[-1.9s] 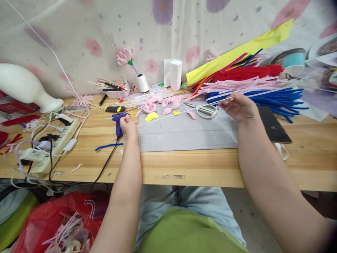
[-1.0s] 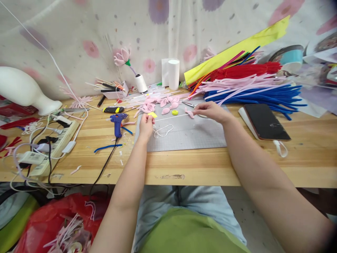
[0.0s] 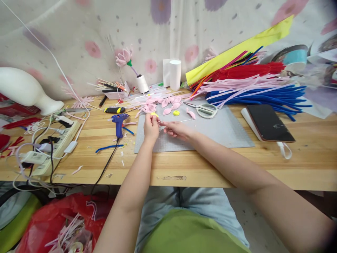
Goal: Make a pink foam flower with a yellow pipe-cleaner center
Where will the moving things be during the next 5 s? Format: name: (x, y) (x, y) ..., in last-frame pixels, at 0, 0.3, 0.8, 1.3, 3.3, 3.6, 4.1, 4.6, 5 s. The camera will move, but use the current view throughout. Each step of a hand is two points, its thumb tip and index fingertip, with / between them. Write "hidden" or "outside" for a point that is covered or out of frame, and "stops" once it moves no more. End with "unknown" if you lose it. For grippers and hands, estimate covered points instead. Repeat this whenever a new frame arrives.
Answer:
white string: (167, 124) (167, 122) (165, 127) (166, 127) (160, 128) (159, 128) (175, 135) (176, 134) (168, 128)
left hand: (155, 115)/(156, 119) (164, 117)/(163, 121) (158, 114)/(159, 119) (152, 114)/(154, 118) unknown
right hand: (162, 122)/(161, 126) (171, 113)/(170, 116) (166, 120)/(167, 126) (166, 131)/(165, 123) (179, 129)/(181, 131) (178, 127)/(178, 127) (177, 126)/(177, 126) (177, 124)/(179, 124) (203, 111)/(201, 109)

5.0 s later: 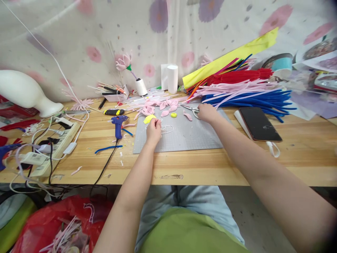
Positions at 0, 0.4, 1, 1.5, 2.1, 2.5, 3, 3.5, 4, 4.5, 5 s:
white string: (166, 129) (163, 129) (160, 130) (160, 130) (163, 129) (166, 131) (169, 135) stops
white-handled scissors: (194, 110) (189, 103) (172, 127) (171, 126) (191, 105) (195, 108) (202, 114) stops
left hand: (159, 121)/(160, 125) (151, 119)/(152, 122) (148, 120)/(150, 121) (150, 120)/(152, 121) (151, 120)/(153, 124) (159, 119)/(159, 124) (167, 123)/(167, 127) (164, 121)/(165, 124) (168, 124)/(171, 125) (172, 125)/(171, 127) (172, 125)/(172, 127)
right hand: (200, 113)/(198, 111) (184, 105)/(185, 109) (168, 121)/(171, 135) (166, 120)/(169, 132) (186, 111)/(195, 109) (187, 111)/(192, 111) (167, 125)/(165, 123) (170, 123)/(171, 124) stops

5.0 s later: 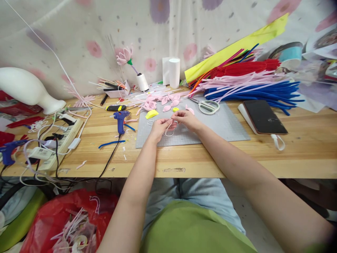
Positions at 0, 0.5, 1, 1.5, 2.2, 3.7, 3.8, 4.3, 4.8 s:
white string: (168, 131) (168, 130) (166, 127) (159, 113) (165, 108) (171, 123) (173, 123) (172, 129) (163, 127)
left hand: (174, 119)/(174, 121) (175, 119)/(174, 122) (163, 112)/(162, 114) (136, 99)/(135, 97) (120, 106)/(119, 105) (155, 110)/(152, 114) (168, 111)/(164, 115) (175, 118)/(172, 122) (158, 119)/(159, 122)
right hand: (170, 118)/(173, 119) (171, 117)/(170, 118) (164, 120)/(162, 114) (171, 120)/(169, 115) (200, 108)/(204, 109) (186, 111)/(192, 116) (178, 113)/(185, 117) (169, 113)/(177, 118) (205, 109)/(206, 105)

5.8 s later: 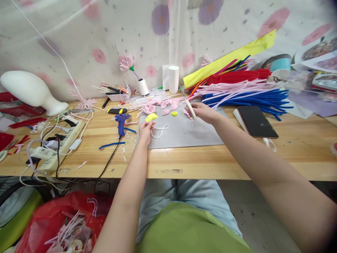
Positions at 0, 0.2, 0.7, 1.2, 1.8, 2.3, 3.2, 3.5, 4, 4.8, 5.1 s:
white-handled scissors: (190, 108) (175, 124) (169, 126) (170, 126) (173, 125) (178, 124) stops
left hand: (152, 122)/(151, 124) (152, 122)/(152, 124) (150, 122)/(151, 124) (152, 122)/(152, 125) (155, 121)/(153, 125) (153, 119)/(150, 123) (155, 122)/(154, 124) (158, 122)/(155, 125) stops
right hand: (183, 108)/(185, 112) (172, 121)/(172, 128) (169, 121)/(170, 133) (168, 120)/(170, 131) (172, 119)/(171, 130) (177, 118)/(176, 131) (176, 120)/(176, 133) (176, 120)/(176, 134) (178, 121)/(180, 134) (178, 119)/(179, 131) (177, 120)/(179, 131)

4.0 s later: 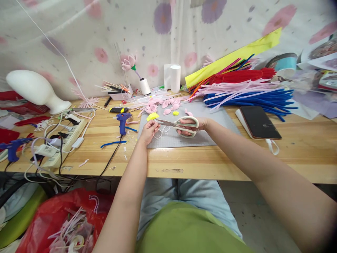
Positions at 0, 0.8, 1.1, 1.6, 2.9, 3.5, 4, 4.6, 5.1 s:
white-handled scissors: (180, 126) (181, 123) (179, 124) (177, 124) (206, 111) stops
left hand: (160, 122)/(156, 126) (158, 121)/(154, 125) (159, 122)/(155, 125) (161, 122)/(156, 125) (160, 120)/(157, 125) (161, 120)/(158, 124) (160, 120)/(157, 124) (153, 118)/(153, 120) (155, 118)/(155, 118)
right hand: (179, 120)/(181, 134) (179, 119)/(180, 131) (178, 120)/(180, 131) (176, 120)/(176, 132) (205, 115)/(211, 112) (159, 120)/(159, 122) (156, 120)/(157, 121) (157, 117)/(158, 118) (155, 119)/(156, 121)

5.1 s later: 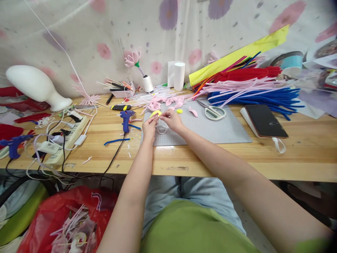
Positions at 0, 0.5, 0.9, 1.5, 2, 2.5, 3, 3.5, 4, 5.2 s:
white string: (162, 129) (162, 129) (160, 130) (154, 126) (161, 116) (168, 117) (170, 121) (170, 125) (169, 130) (162, 124)
left hand: (159, 116)/(158, 115) (160, 117)/(159, 117) (158, 117)/(158, 118) (147, 114)/(147, 116) (141, 114)/(141, 113) (150, 116)/(150, 116) (158, 117)/(156, 119) (162, 119)/(160, 121) (174, 124)/(170, 126) (161, 117)/(160, 119)
right hand: (159, 117)/(160, 118) (160, 118)/(160, 119) (162, 120)/(158, 120) (156, 124)/(153, 120) (173, 117)/(178, 117) (181, 116)/(184, 118) (182, 118)/(184, 119) (181, 120)/(181, 121) (173, 121)/(172, 123) (207, 109)/(206, 108)

